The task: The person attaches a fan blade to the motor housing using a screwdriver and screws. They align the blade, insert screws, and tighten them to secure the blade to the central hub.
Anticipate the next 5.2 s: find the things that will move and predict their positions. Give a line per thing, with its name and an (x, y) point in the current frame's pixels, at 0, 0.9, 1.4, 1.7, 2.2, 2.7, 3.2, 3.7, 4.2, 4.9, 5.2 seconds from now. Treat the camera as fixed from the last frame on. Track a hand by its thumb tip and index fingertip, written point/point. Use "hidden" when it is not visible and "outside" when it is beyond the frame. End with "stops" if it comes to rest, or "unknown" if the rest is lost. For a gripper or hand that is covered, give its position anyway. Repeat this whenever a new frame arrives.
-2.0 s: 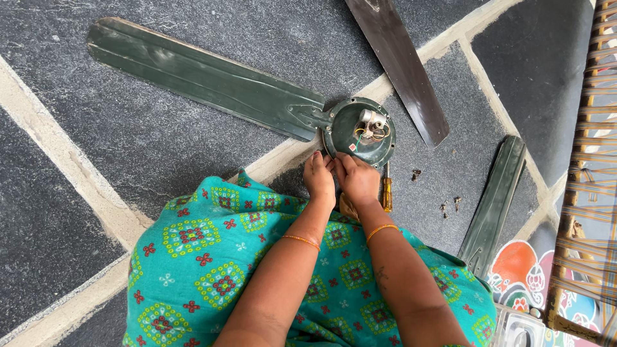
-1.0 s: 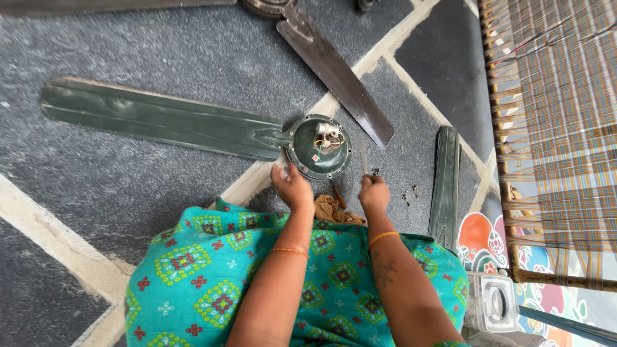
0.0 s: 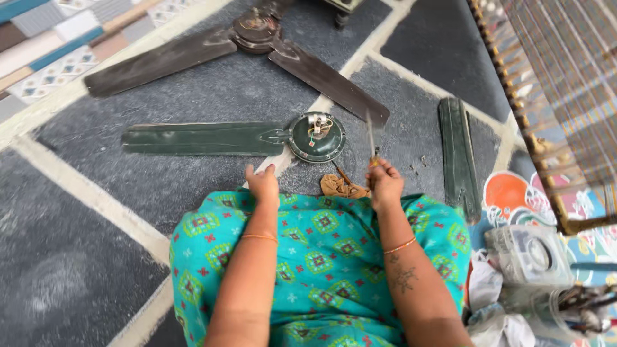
screwdriver with amber handle: (373, 152) (336, 113) (330, 94) (323, 97) (320, 101) (318, 96) (319, 93) (320, 88) (319, 91) (321, 90) (319, 100)
left hand: (273, 165)/(250, 162) (289, 151)/(276, 152) (305, 161)/(289, 148) (307, 161)/(296, 148) (309, 164)/(297, 151) (310, 165)/(297, 151) (311, 166)/(296, 153) stops
right hand: (374, 167)/(377, 161) (331, 108)/(342, 88) (328, 102)/(338, 77) (320, 107)/(327, 83) (318, 109)/(324, 86) (321, 106)/(321, 81) (316, 103)/(317, 85) (325, 93)/(326, 79) (321, 97)/(321, 86) (318, 95)/(322, 85) (317, 105)/(327, 98)

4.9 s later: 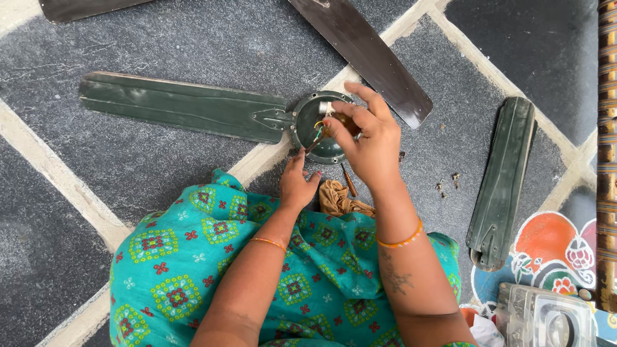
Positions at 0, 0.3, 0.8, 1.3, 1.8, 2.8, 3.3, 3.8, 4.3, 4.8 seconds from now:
screwdriver with amber handle: (326, 132) (327, 130) (325, 134) (324, 135) (324, 135) (324, 140) (325, 141) (429, 148) (397, 205) (386, 202)
left hand: (318, 174)/(300, 147) (319, 175)/(301, 148) (320, 175)/(300, 148) (319, 175)/(301, 148) (320, 175)/(302, 148) (321, 175)/(301, 149) (318, 177)/(303, 149) (314, 180)/(296, 147) (317, 181)/(294, 150) (314, 172)/(287, 148)
right hand: (327, 121)/(336, 107) (328, 124)/(344, 112) (322, 121)/(346, 114) (319, 128)/(340, 126) (321, 123)/(342, 117) (325, 142)/(331, 125) (311, 136)/(326, 132) (508, 125)/(494, 131) (431, 200)/(433, 210) (411, 163)/(414, 159)

